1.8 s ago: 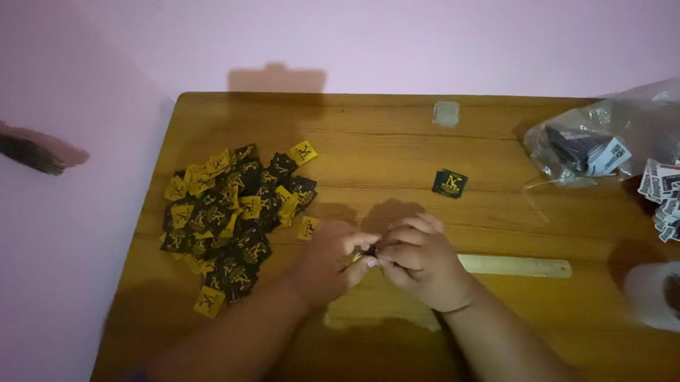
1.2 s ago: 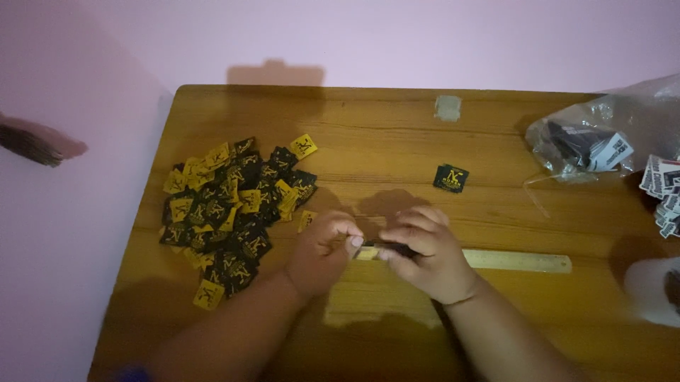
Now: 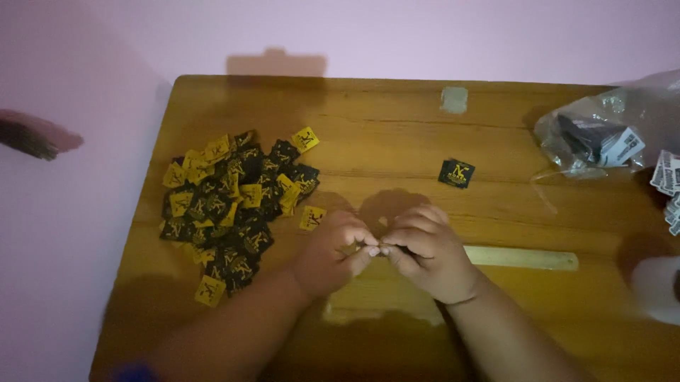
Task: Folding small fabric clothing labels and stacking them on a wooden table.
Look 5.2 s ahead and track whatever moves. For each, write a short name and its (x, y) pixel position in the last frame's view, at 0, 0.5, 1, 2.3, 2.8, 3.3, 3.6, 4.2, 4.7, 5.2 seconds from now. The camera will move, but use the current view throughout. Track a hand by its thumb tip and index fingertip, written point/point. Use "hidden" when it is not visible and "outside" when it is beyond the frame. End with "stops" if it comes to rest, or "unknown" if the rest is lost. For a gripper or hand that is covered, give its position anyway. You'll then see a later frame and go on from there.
black and yellow fabric label: (379, 247) (377, 240) (378, 242) (496, 168) (499, 175) (477, 174) (464, 174) stops
black and yellow fabric label: (306, 176) (306, 176) (306, 176) (306, 176) (310, 186) (322, 193) (329, 198) (346, 209) stops
left hand: (380, 246)/(374, 243) (360, 238)/(362, 236) (364, 232)/(367, 232) (326, 207)/(314, 183) (319, 196)/(311, 183) (335, 204)/(325, 192) (341, 209)/(330, 199) (354, 213)/(340, 207) (360, 216)/(342, 216) (358, 221)/(339, 222)
right hand: (384, 246)/(383, 242) (382, 246)/(386, 239) (379, 256)/(382, 238) (420, 210)/(436, 190) (483, 188)/(506, 180) (477, 177)/(491, 177) (462, 184)/(474, 180) (463, 190)/(490, 171) (469, 189)/(489, 167) (471, 186)/(480, 181)

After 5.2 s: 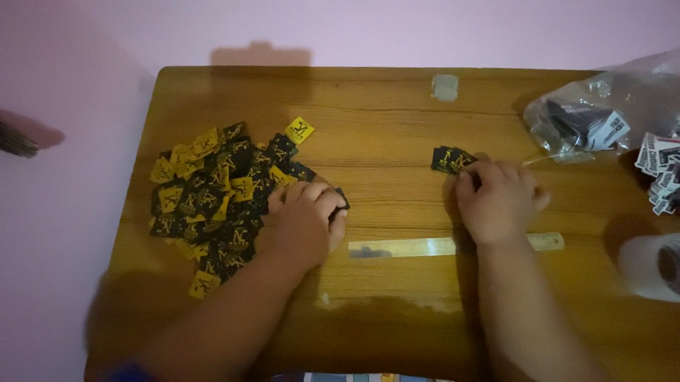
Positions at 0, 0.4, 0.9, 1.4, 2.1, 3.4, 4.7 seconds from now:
black and yellow fabric label: (459, 160) (460, 158) (450, 152) stops
black and yellow fabric label: (340, 199) (342, 199) (345, 198) (349, 202) (368, 221) (369, 198) (368, 198)
metal ruler: (455, 246) (455, 246) (455, 246) (453, 239) (462, 231) stops
left hand: (353, 210)/(334, 212) (351, 209)/(330, 216) (351, 200)/(330, 214) (338, 200)/(337, 188) (369, 225)/(367, 215) (357, 227)/(354, 207) (355, 229)/(352, 202)
right hand: (464, 173)/(473, 168) (475, 168)/(477, 162) (460, 164)/(468, 157) (369, 259)/(377, 235) (369, 241)/(370, 226) (380, 226)/(380, 210) (380, 228)/(372, 201)

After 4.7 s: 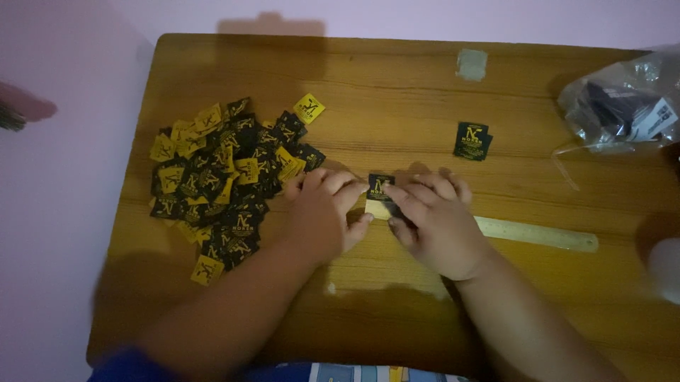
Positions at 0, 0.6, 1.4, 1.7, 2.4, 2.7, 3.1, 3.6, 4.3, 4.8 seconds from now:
black and yellow fabric label: (380, 187) (382, 191) (383, 187) (384, 188) (399, 183) (380, 183) (377, 188) (383, 189) (381, 188) (389, 183)
left hand: (365, 220)/(363, 190) (368, 218)/(367, 194) (369, 212)/(361, 201) (368, 217)/(365, 203) (366, 217)/(366, 185) (367, 218)/(368, 191) (368, 216)/(363, 196) (367, 217)/(365, 201) (368, 216)/(363, 204) (368, 218)/(368, 194)
right hand: (392, 219)/(385, 190) (389, 215)/(395, 197) (390, 223)/(394, 201) (389, 218)/(395, 188) (384, 230)/(385, 196) (384, 232)/(386, 201) (386, 230)/(391, 206) (386, 227)/(392, 200) stops

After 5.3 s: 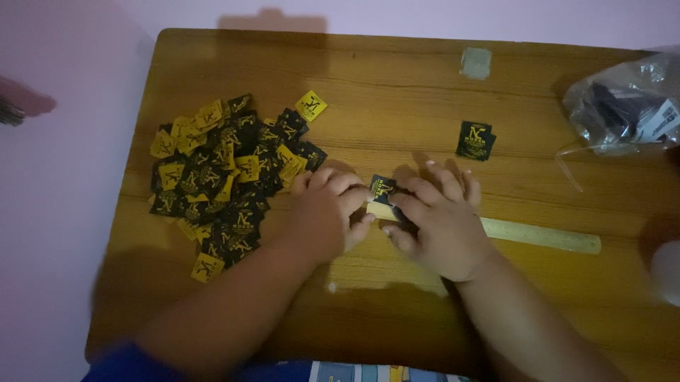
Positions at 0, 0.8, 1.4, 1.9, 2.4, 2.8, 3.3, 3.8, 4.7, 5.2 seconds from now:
black and yellow fabric label: (384, 190) (383, 187) (395, 184) (386, 187) (383, 186) (386, 192) (392, 196) (390, 217) stops
left hand: (370, 216)/(367, 198) (371, 217)/(366, 197) (369, 217)/(368, 191) (371, 218)/(371, 192) (373, 215)/(368, 200) (376, 224)/(373, 213) (383, 229)/(382, 220) (380, 219)/(376, 222) (375, 215)/(375, 212) (380, 210)/(379, 221)
right hand: (388, 228)/(395, 201) (389, 228)/(393, 202) (386, 232)/(393, 199) (387, 232)/(394, 203) (386, 229)/(392, 203) (401, 203)/(409, 181) (398, 205)/(405, 191) (388, 224)/(393, 205) (400, 211)/(400, 206) (394, 216)/(395, 218)

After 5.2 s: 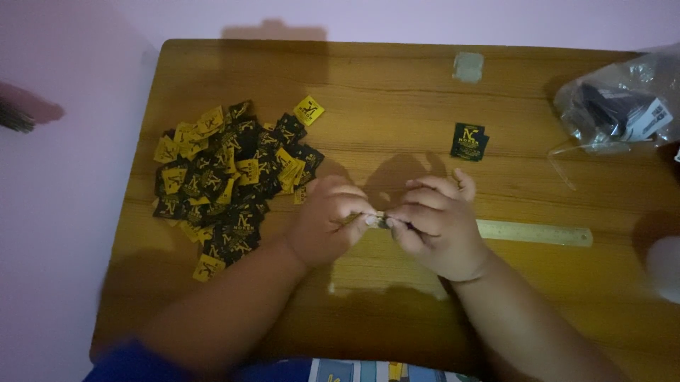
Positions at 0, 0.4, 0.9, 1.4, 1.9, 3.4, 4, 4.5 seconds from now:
black and yellow fabric label: (380, 216) (383, 217) (381, 217) (381, 216) (383, 218) (422, 174) (447, 155) (466, 141)
black and yellow fabric label: (308, 109) (308, 109) (308, 109) (308, 109) (308, 109) (308, 109) (308, 109) (331, 130)
left hand: (373, 208)/(373, 220) (372, 212)/(367, 220) (377, 210)/(373, 223) (374, 217)/(374, 197) (371, 214)/(372, 210) (381, 237)/(379, 227) (368, 236)/(369, 232) (372, 232)/(375, 228)
right hand: (389, 215)/(390, 218) (393, 214)/(394, 211) (389, 217)/(393, 217) (386, 220)/(392, 216) (383, 226)/(387, 214) (449, 178)/(439, 166) (425, 114)/(430, 94) (327, 122)/(338, 129)

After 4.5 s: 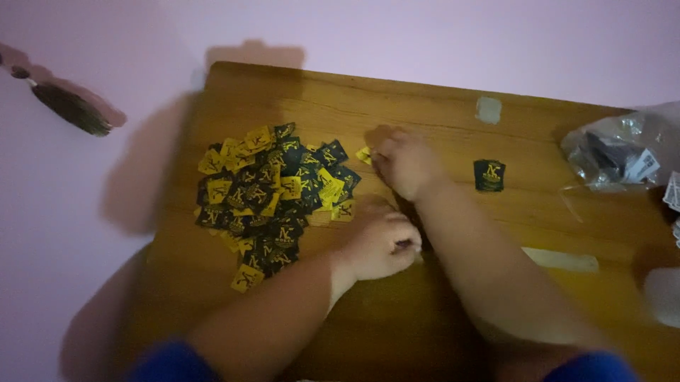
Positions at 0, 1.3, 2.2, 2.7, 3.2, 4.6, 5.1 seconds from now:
black and yellow fabric label: (367, 155) (421, 216) (409, 212) stops
left hand: (416, 249)/(418, 246) (405, 221)/(409, 213) (397, 223)/(397, 226) (401, 227)/(395, 226) (405, 226)/(398, 224) (403, 232)/(397, 223) (407, 237)/(400, 228)
right hand: (367, 148)/(374, 155) (430, 217)/(439, 218) (420, 228)/(421, 219) (413, 239)/(417, 225) stops

